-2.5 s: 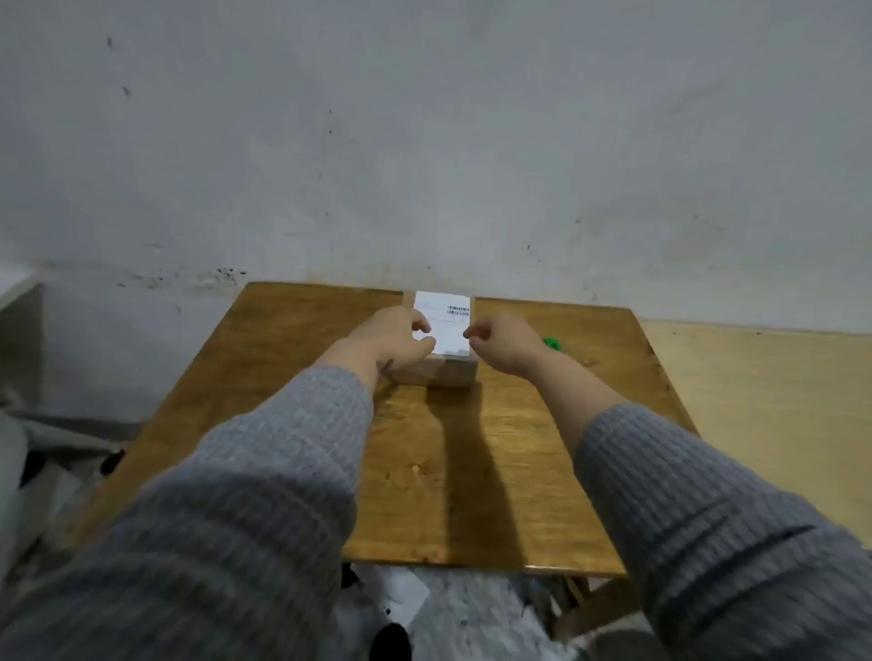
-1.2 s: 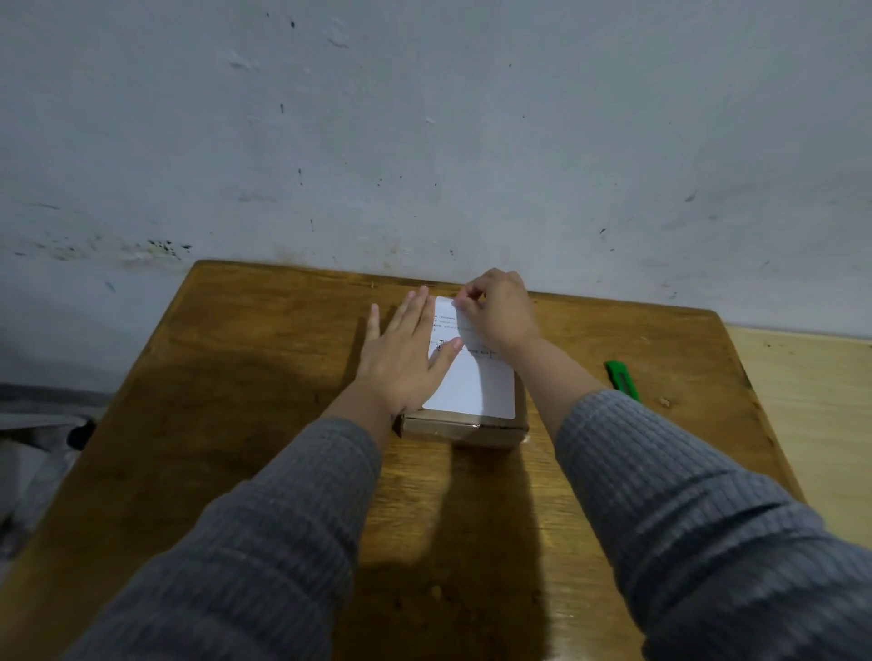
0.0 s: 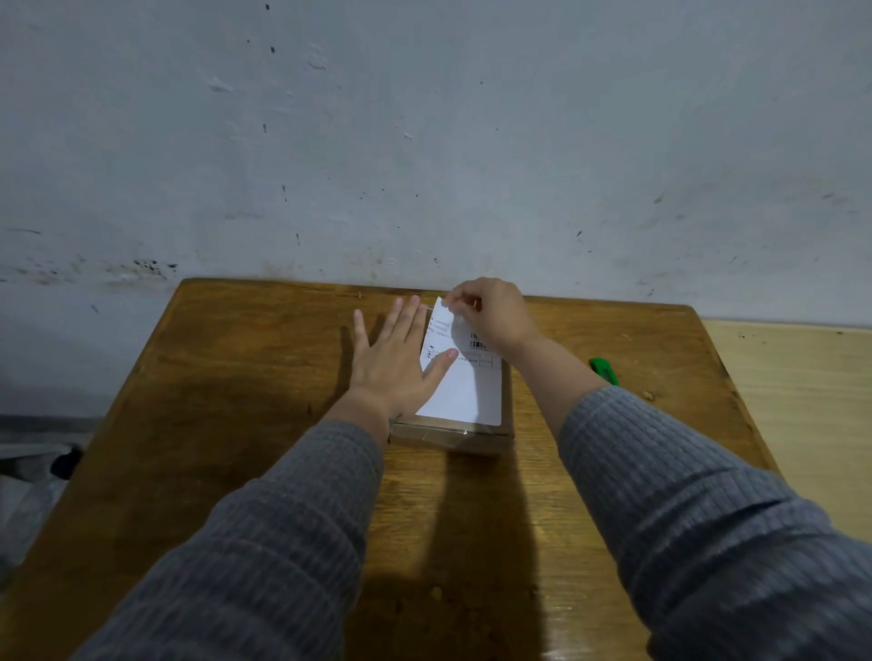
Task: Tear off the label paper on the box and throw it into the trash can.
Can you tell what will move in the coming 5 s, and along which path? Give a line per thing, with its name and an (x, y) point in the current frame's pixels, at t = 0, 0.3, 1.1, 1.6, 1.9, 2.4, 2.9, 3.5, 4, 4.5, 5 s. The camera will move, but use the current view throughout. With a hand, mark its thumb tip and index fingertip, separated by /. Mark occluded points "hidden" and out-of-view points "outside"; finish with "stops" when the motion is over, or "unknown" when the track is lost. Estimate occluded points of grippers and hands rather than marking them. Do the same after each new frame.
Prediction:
white paper label: (463, 368) (464, 376) (475, 373) (488, 360) (493, 355) (489, 354) (506, 372) (498, 371) (507, 381) (522, 385) (540, 380)
brown cardboard box: (454, 379) (454, 380) (462, 382) (481, 371) (486, 371) (486, 374) (496, 376) (486, 373) stops
left hand: (453, 347)/(424, 296) (464, 356)/(424, 299) (482, 370)/(425, 302) (485, 379)/(448, 305) (488, 378)/(449, 302) (500, 369)/(472, 299) (515, 364)/(465, 303) (509, 421)/(466, 324) (508, 422)/(466, 326) (501, 412)/(484, 341) (514, 418)/(483, 341)
right hand: (455, 303)/(446, 304) (453, 317)/(450, 310) (471, 319)/(469, 314) (507, 289)/(526, 282) (509, 297)/(527, 294) (497, 295)/(511, 307) (521, 323)/(523, 333) (511, 352)/(510, 329) (495, 337)/(499, 331) (523, 346)/(521, 360) (547, 344)/(545, 351)

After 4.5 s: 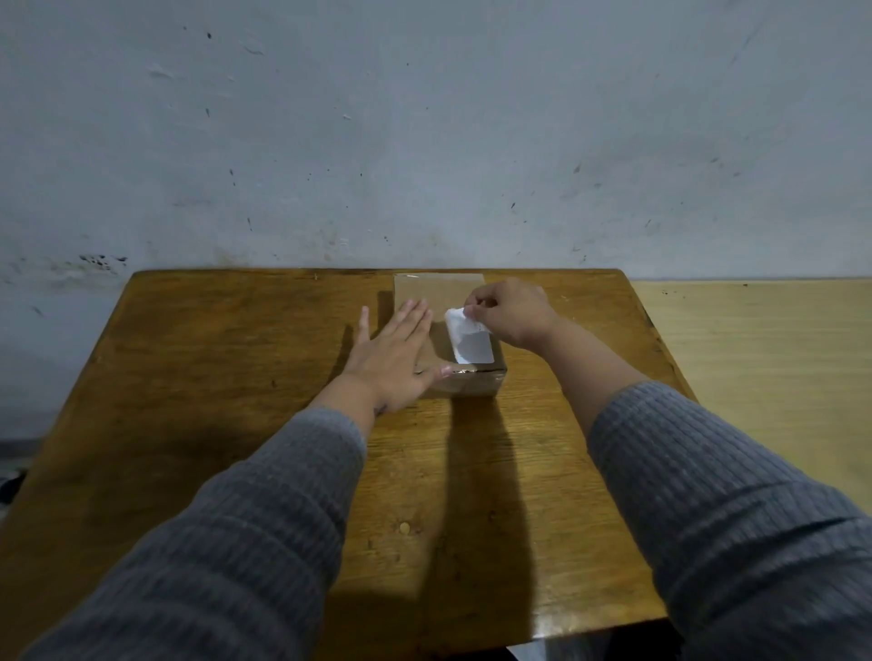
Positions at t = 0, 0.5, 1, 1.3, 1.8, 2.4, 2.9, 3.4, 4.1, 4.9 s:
white paper label: (469, 337) (483, 331) (506, 332) (567, 345) (781, 471) outside outside outside outside outside
brown cardboard box: (447, 335) (445, 335) (444, 331) (438, 330) (428, 332) (428, 332) (428, 332) hidden hidden hidden
left hand: (453, 363)/(433, 303) (463, 366)/(432, 304) (461, 364)/(433, 308) (457, 363)/(438, 316) (758, 453)/(746, 452) outside outside outside outside outside
right hand: (467, 302)/(467, 315) (488, 298)/(486, 305) (518, 321)/(521, 320) (573, 333)/(581, 336) (787, 436)/(785, 464) outside outside outside outside outside

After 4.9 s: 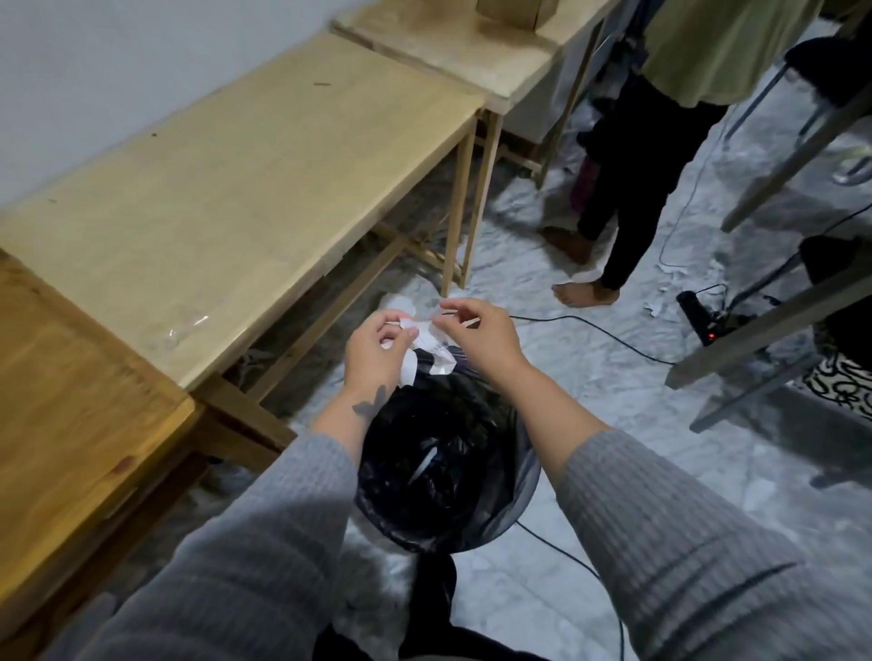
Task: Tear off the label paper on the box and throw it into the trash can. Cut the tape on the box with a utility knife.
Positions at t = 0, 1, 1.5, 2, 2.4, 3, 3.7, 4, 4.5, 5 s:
white paper label: (426, 345) (418, 344) (426, 331) (430, 352) (438, 371) (442, 404) hidden hidden hidden hidden
left hand: (413, 331)/(410, 325) (410, 318)/(417, 326) (407, 305)/(412, 307) (422, 327)/(431, 325) (437, 350)/(442, 357) (442, 381)/(448, 383) (397, 382)/(409, 385) (216, 338)/(229, 334) outside outside
right hand: (435, 321)/(438, 311) (434, 332)/(437, 339) (443, 318)/(438, 322) (438, 346)/(448, 341) (449, 363)/(448, 360) (458, 385)/(451, 386) (427, 390)/(423, 393) (248, 337)/(256, 335) outside outside

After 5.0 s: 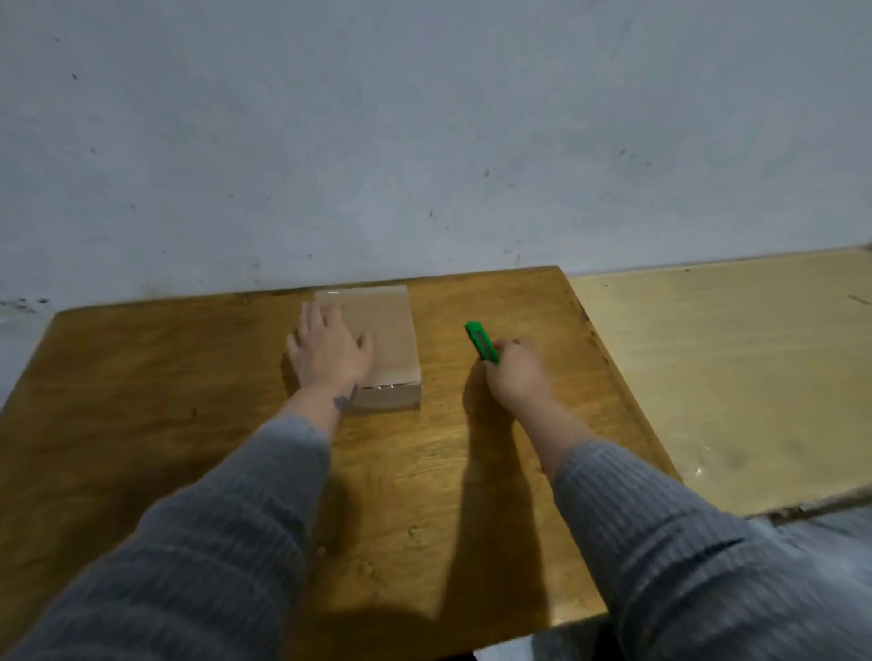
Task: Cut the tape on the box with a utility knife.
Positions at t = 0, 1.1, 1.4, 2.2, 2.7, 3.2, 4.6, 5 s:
brown cardboard box: (371, 346) (373, 393) (373, 391) (373, 387) (372, 377) stops
green utility knife: (484, 343) (337, 323) (330, 325) (439, 326) (404, 346) (354, 432) (450, 417) (483, 396)
left hand: (369, 325)/(335, 297) (364, 361)/(299, 330) (364, 360)/(296, 331) (365, 359)/(297, 332) (365, 401)/(323, 343) (347, 448)/(319, 375) (385, 438)/(374, 368) (393, 434)/(372, 367)
right hand: (486, 362)/(494, 347) (357, 319)/(336, 305) (352, 320)/(328, 300) (470, 319)/(440, 303) (432, 337)/(408, 323) (387, 425)/(358, 396) (493, 411)/(459, 393) (525, 401)/(500, 380)

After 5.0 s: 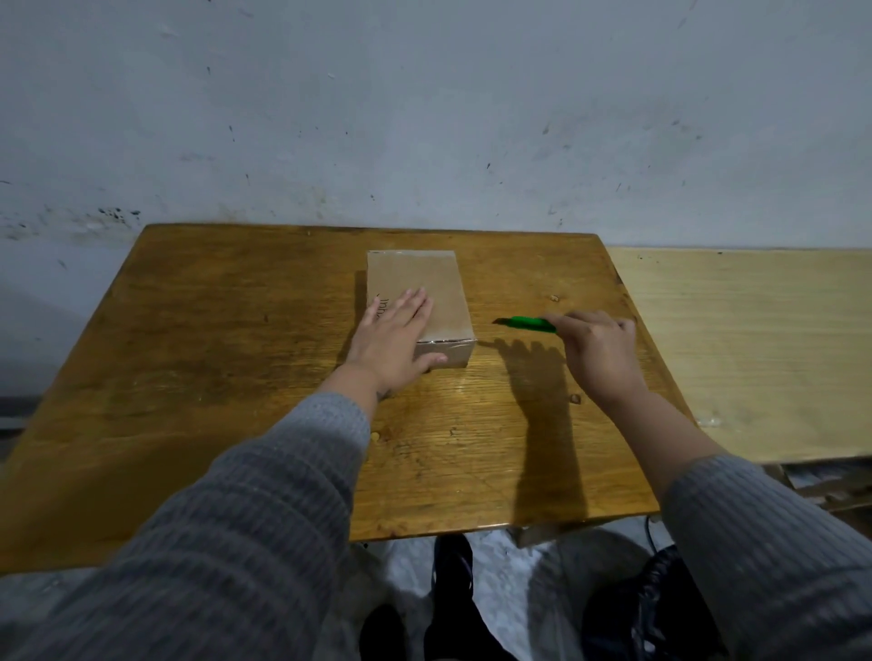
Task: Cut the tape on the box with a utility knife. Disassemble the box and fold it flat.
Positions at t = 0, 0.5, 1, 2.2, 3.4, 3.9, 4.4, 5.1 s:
brown cardboard box: (420, 307) (419, 306) (419, 304) (422, 294) (391, 300) (400, 303) (424, 304) (468, 302)
green utility knife: (527, 323) (441, 249) (403, 241) (513, 269) (526, 301) stops
left hand: (445, 347)/(430, 290) (433, 313)/(394, 267) (432, 312)/(393, 271) (438, 302)/(395, 264) (359, 320)/(343, 291) (365, 329)/(349, 290) (429, 326)/(402, 298) (495, 337)/(457, 307)
right hand: (566, 329)/(544, 311) (476, 244)/(451, 235) (434, 237)/(412, 222) (512, 284)/(519, 263) (371, 293)/(401, 260) (383, 286)/(368, 260) (454, 267)/(433, 217) (557, 328)/(577, 242)

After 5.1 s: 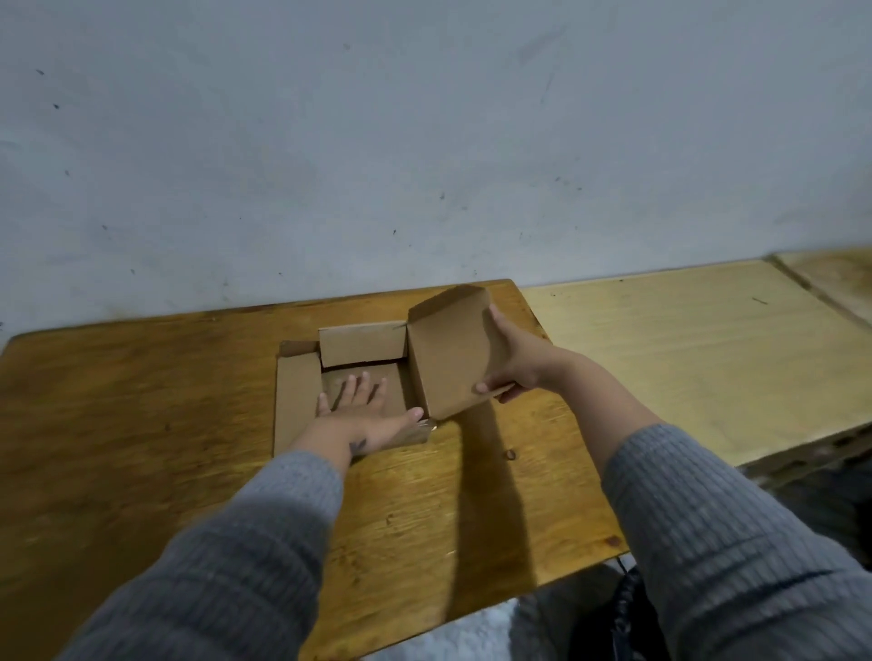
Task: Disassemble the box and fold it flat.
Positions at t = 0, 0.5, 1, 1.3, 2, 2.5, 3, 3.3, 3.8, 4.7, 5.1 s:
brown cardboard box: (388, 377) (348, 379) (323, 393) (319, 390) (338, 420) (358, 436) (338, 411) (336, 422) (334, 454) (348, 446) (346, 444)
left hand: (420, 410)/(381, 379) (388, 386)/(351, 376) (293, 400)/(313, 331) (297, 396)/(317, 332) (309, 411)/(290, 345) (304, 429)/(268, 393) (278, 445)/(234, 421) (243, 447)/(219, 429) (207, 458)/(210, 443) (339, 467)/(331, 425) (359, 482)/(339, 435)
right hand: (478, 395)/(486, 304) (413, 330)/(425, 292) (327, 354)/(338, 315) (325, 401)/(347, 347) (357, 418)/(393, 356) (336, 441)/(374, 381) (321, 421)/(332, 381) (320, 485)/(329, 442) (320, 565)/(361, 464) (322, 558)/(384, 452) (437, 434)/(459, 394)

